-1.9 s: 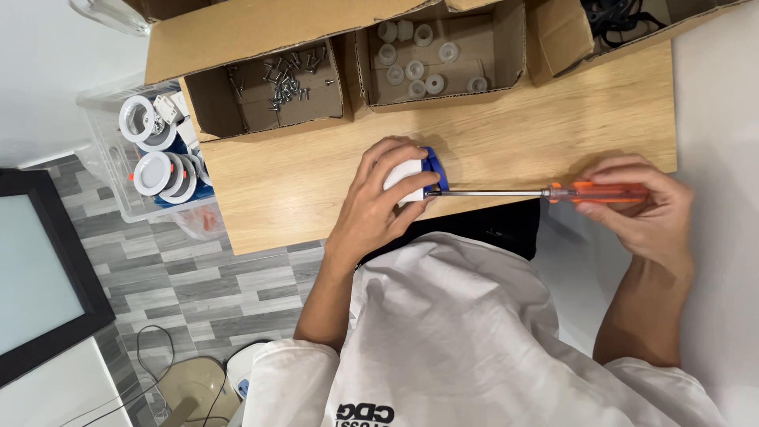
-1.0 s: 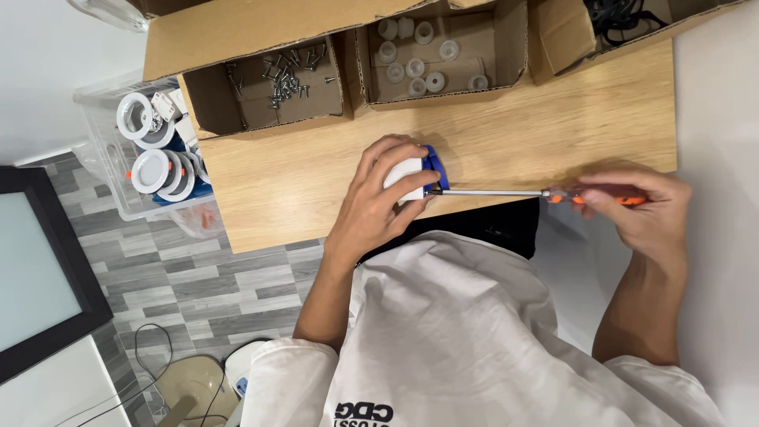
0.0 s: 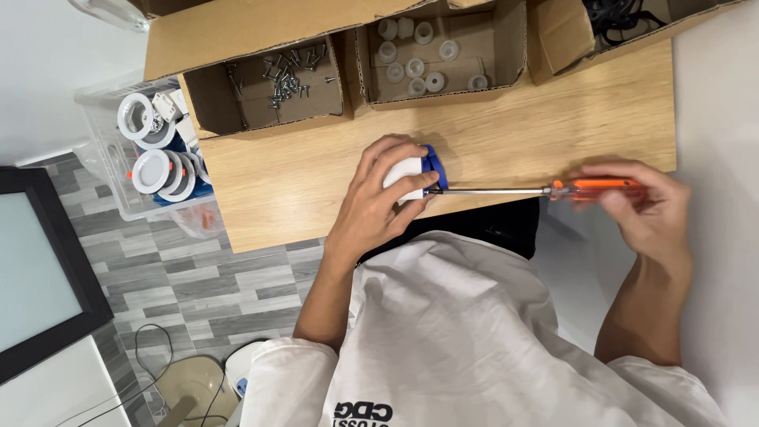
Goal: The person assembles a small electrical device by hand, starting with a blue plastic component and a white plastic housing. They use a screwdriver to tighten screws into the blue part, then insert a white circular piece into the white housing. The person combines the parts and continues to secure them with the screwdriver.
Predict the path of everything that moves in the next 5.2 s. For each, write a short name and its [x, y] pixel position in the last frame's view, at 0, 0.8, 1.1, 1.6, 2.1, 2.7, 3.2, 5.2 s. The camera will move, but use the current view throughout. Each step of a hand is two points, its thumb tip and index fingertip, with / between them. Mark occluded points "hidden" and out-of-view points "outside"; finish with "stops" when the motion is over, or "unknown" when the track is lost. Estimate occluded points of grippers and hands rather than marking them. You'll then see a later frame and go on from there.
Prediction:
orange-handled screwdriver: [555, 189] [559, 190] [560, 186] [560, 189] [563, 195] [563, 192] [578, 201] [534, 133]
left hand: [431, 191]/[436, 175] [426, 192]/[434, 177] [430, 190]/[434, 176] [426, 188]/[433, 179] [426, 188]/[433, 178] [424, 190]/[428, 189] [430, 194]/[430, 201] unknown
right hand: [602, 194]/[586, 171] [596, 186]/[595, 171] [593, 193]/[603, 163] [590, 198]/[609, 177] [594, 204]/[604, 184] [603, 181]/[598, 170] [615, 218]/[636, 207] [555, 149]/[565, 136]

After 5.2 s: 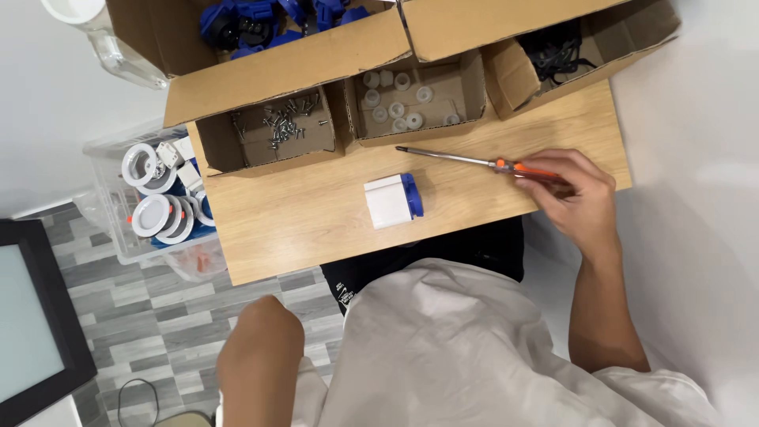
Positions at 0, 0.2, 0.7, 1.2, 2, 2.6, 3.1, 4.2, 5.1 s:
orange-handled screwdriver: [498, 165] [497, 163] [497, 165] [497, 165] [497, 165] [497, 165] [497, 165] [482, 165] [503, 222]
white plastic housing: [387, 202] [387, 202] [390, 204] [374, 204] [337, 195] stops
blue and black socket component: [413, 196] [413, 196] [412, 198] [415, 199] [436, 206] [444, 204] [435, 215] [402, 206] [413, 221]
black rubber gasket: hidden hidden hidden hidden hidden [473, 191] [566, 67] hidden hidden
right hand: [517, 178]/[523, 166] [513, 174]/[523, 161] [407, 230]/[404, 168] [414, 221]/[409, 169] [423, 222]/[437, 177] [423, 219]/[455, 174] [422, 226]/[453, 185] [452, 167]/[454, 147] [482, 217]/[459, 219]

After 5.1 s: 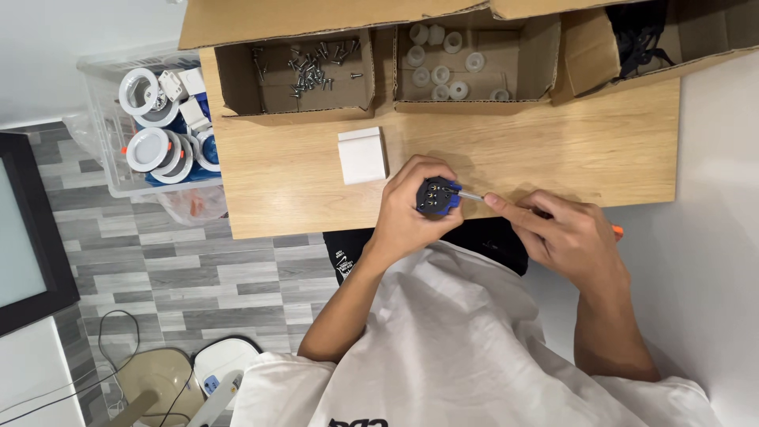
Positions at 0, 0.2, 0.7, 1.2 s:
orange-handled screwdriver: [536, 213] [537, 212] [530, 230] [540, 234]
left hand: [459, 197]/[454, 178] [453, 199]/[453, 182] [452, 211]/[459, 198] [457, 209]/[460, 196]
right hand: [515, 205]/[490, 203] [533, 203]/[491, 200] [527, 228]/[490, 212] [527, 228]/[500, 218]

